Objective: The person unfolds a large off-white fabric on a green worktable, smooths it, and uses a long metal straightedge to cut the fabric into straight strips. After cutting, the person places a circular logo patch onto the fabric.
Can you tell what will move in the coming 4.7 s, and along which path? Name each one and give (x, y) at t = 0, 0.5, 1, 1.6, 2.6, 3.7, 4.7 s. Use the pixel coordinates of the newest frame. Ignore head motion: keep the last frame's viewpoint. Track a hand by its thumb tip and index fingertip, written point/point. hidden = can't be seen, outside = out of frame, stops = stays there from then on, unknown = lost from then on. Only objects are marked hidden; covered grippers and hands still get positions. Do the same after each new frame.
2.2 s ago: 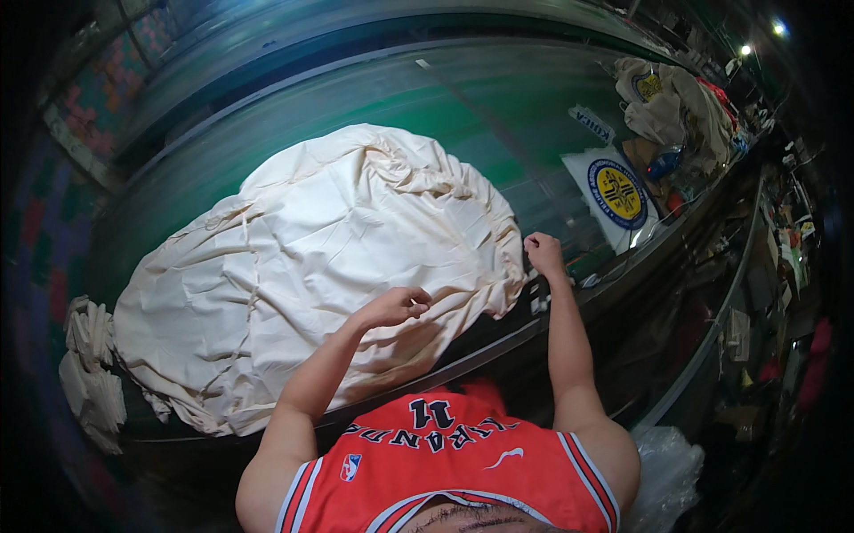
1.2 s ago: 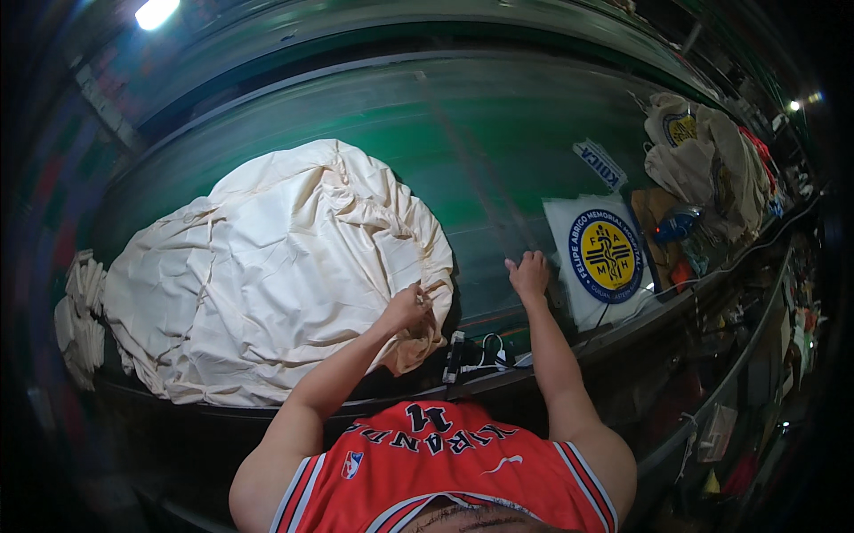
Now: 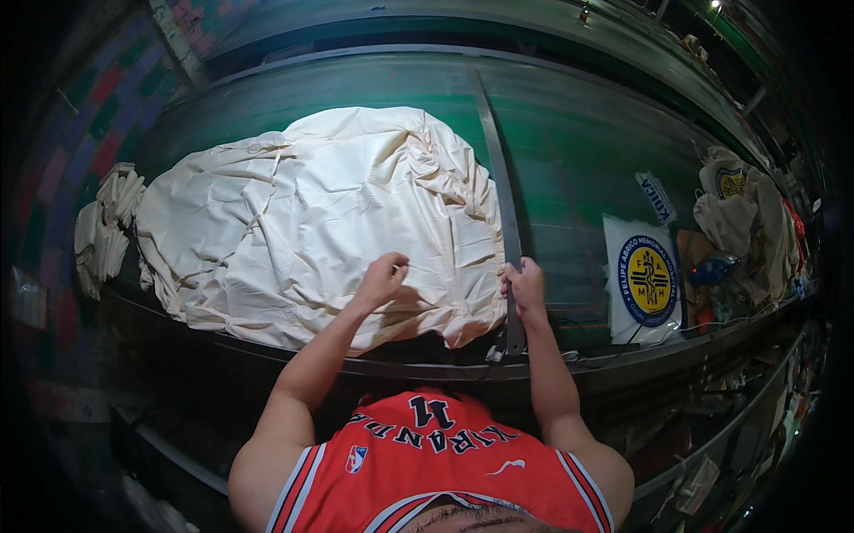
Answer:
large off-white fabric sheet: (331, 229) (325, 229) (322, 227) (292, 232) (294, 230) (259, 230) (227, 235)
long metal ruler: (506, 200) (370, 216) (312, 230) (313, 233) (277, 267) (252, 251) (242, 270)
left hand: (405, 268)/(405, 261) (261, 257)/(252, 244) (264, 234)/(262, 228) (162, 265)/(166, 269) (189, 205)/(194, 210) (180, 240)/(189, 235) (107, 190)/(111, 177)
right hand: (506, 264)/(507, 266) (380, 297)/(386, 300) (319, 314)/(327, 317) (317, 312)/(325, 309) (315, 387)/(324, 383) (264, 375)/(271, 377) (271, 416)/(280, 419)

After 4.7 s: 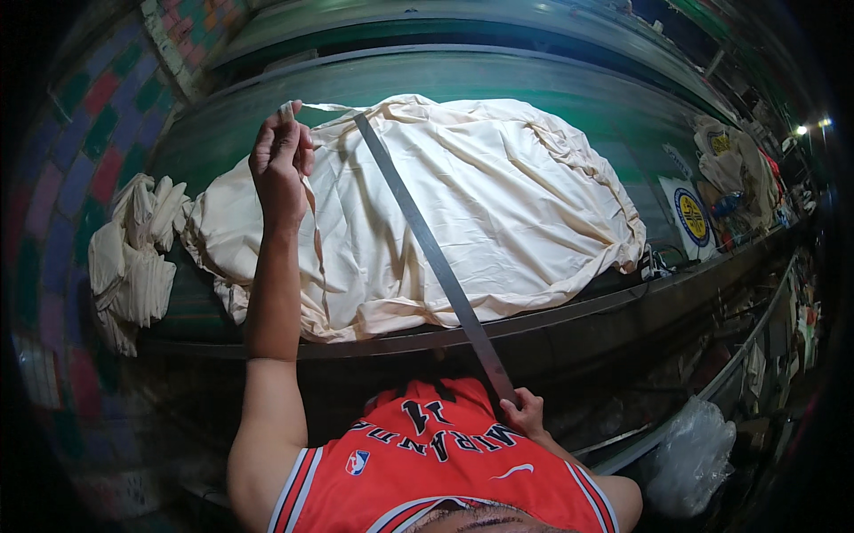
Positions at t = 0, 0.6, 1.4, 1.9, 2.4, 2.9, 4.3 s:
large off-white fabric sheet: (416, 213) (405, 215) (401, 183) (408, 170) (411, 173) (411, 172) (416, 187)
long metal ruler: (434, 253) (434, 233) (419, 180) (411, 152) (410, 159) (412, 147) (419, 151)
left hand: (291, 120)/(300, 102) (321, 149)/(332, 137) (369, 205)/(378, 202) (387, 228)/(391, 230) (398, 239)/(395, 245) (400, 242)/(395, 243) (431, 321)/(431, 319)
right hand: (502, 401)/(510, 399) (484, 365)/(488, 364) (433, 239)/(439, 243) (416, 196)/(420, 202) (421, 225)/(430, 224) (419, 195)/(425, 199) (433, 204)/(427, 202)

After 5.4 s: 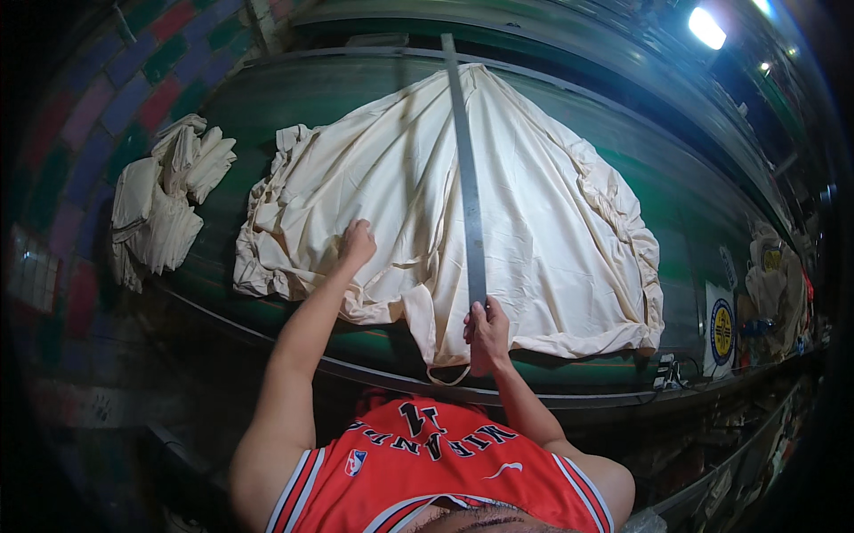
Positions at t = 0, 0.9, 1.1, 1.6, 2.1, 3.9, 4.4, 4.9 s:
large off-white fabric sheet: (451, 220) (410, 199) (415, 206) (403, 195) (400, 194) (394, 177) (383, 179) (365, 183)
long metal ruler: (470, 193) (391, 209) (389, 214) (392, 217) (391, 222) (357, 153) (341, 148) (333, 156)
left hand: (369, 235)/(366, 224) (301, 155)/(305, 152) (317, 146)/(317, 142) (296, 108)/(295, 111) (294, 109)/(289, 111) (257, 221)/(258, 204) (263, 273)/(263, 276) (279, 283)/(285, 274)
right hand: (476, 304)/(471, 305) (385, 319)/(387, 320) (376, 343)/(379, 344) (373, 369)/(381, 371) (382, 379)/(391, 382) (354, 204)/(357, 211) (334, 193)/(338, 198) (324, 200)/(326, 206)

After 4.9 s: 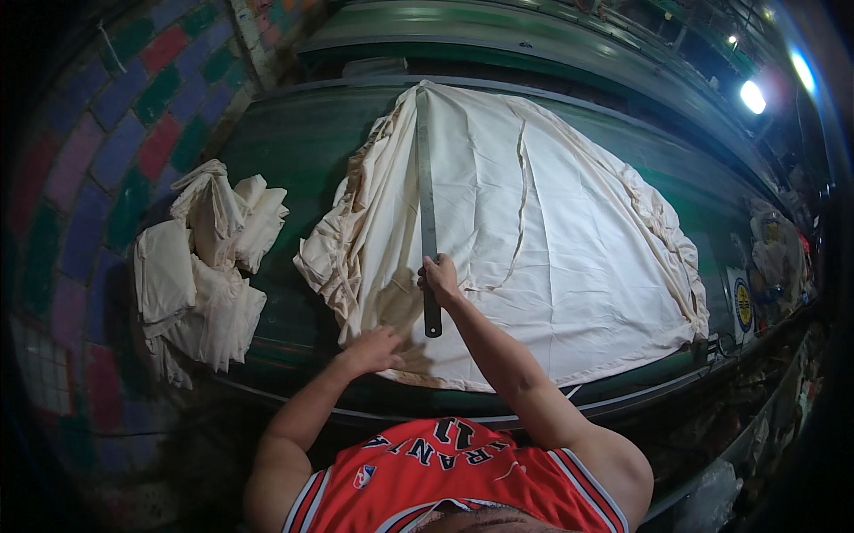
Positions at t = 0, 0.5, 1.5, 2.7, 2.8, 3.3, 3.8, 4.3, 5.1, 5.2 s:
large off-white fabric sheet: (496, 240) (496, 248) (502, 249) (503, 250) (503, 251) (506, 251) (514, 253) stops
long metal ruler: (427, 207) (433, 206) (534, 245) (547, 207) (548, 205) (571, 255) (624, 306) (654, 315) (654, 257) (654, 250)
left hand: (392, 355)/(397, 343) (381, 397)/(389, 397) (504, 393)/(503, 385) (520, 412)/(519, 408) (516, 411)/(516, 406) (531, 402)/(530, 397) (582, 342)/(583, 344) (630, 318)/(628, 319) (628, 389)/(630, 386) (634, 381)/(636, 378)
right hand: (425, 256)/(427, 262) (433, 254)/(435, 261) (534, 306)/(533, 313) (544, 242)/(543, 247) (543, 242)/(543, 248) (572, 318)/(569, 325) (615, 378)/(610, 380) (653, 387)/(647, 386) (647, 291)/(645, 294) (648, 282)/(645, 284)

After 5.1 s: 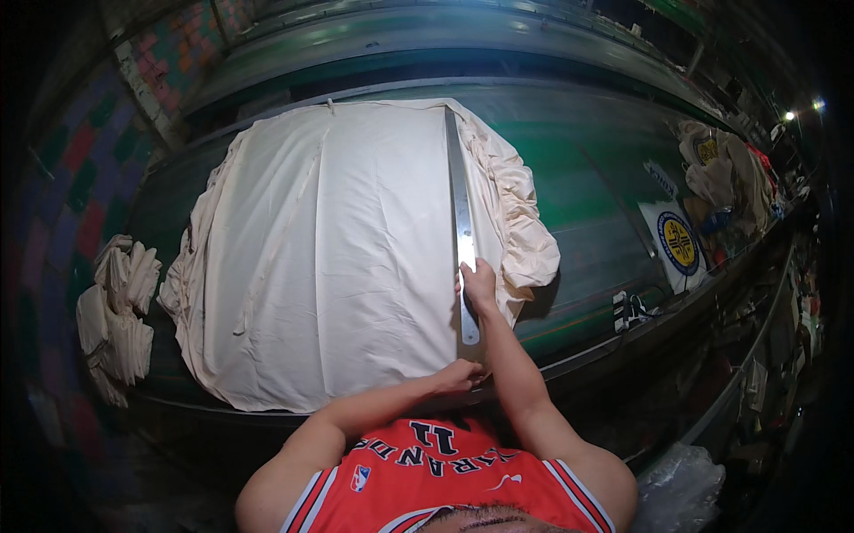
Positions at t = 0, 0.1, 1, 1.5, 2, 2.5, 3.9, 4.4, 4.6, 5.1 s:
long metal ruler: (462, 220) (462, 212) (459, 202) (463, 213) (473, 199) (464, 200) (484, 198) (473, 181) (472, 182) (485, 201)
left hand: (474, 382)/(480, 378) (479, 373)/(484, 368) (476, 375)/(485, 368) (488, 366)/(485, 360) (493, 356)/(493, 342) (493, 353)/(499, 332) (503, 340)/(504, 332) (513, 346)/(530, 335) (519, 355)/(533, 345) (519, 353)/(530, 339)
right hand: (462, 263)/(462, 267) (463, 252)/(463, 255) (465, 248)/(466, 254) (472, 271)/(475, 273) (485, 247)/(490, 244) (468, 245)/(469, 244) (495, 247)/(495, 243) (482, 214)/(483, 218) (480, 217)/(480, 221) (495, 243)/(494, 246)

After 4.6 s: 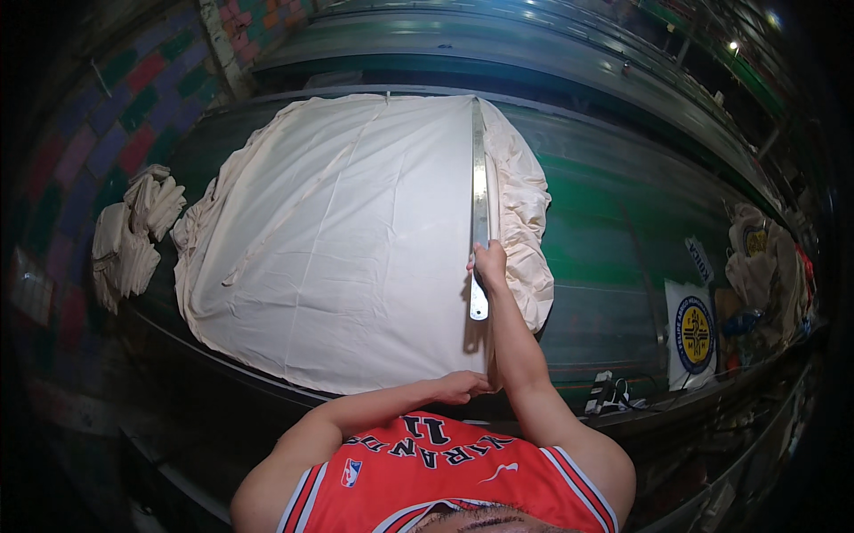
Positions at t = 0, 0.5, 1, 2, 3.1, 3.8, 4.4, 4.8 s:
large off-white fabric sheet: (370, 243) (366, 243) (356, 252) (321, 230) (304, 223) (311, 234) (310, 234) (298, 230)
long metal ruler: (479, 204) (482, 227) (428, 232) (333, 200) (327, 188) (305, 211) (302, 213) (294, 213)
left hand: (470, 398)/(490, 393) (473, 396)/(492, 386) (439, 382)/(451, 371) (286, 241)/(288, 242) (287, 252)/(296, 251) (287, 286)/(289, 278) (274, 296)/(276, 291) (241, 235)/(242, 233)
right hand: (477, 243)/(478, 247) (480, 274)/(478, 277) (432, 283)/(431, 284) (331, 248)/(331, 249) (323, 232)/(324, 234) (304, 266)/(305, 266) (302, 263)/(303, 260) (292, 266)/(295, 262)

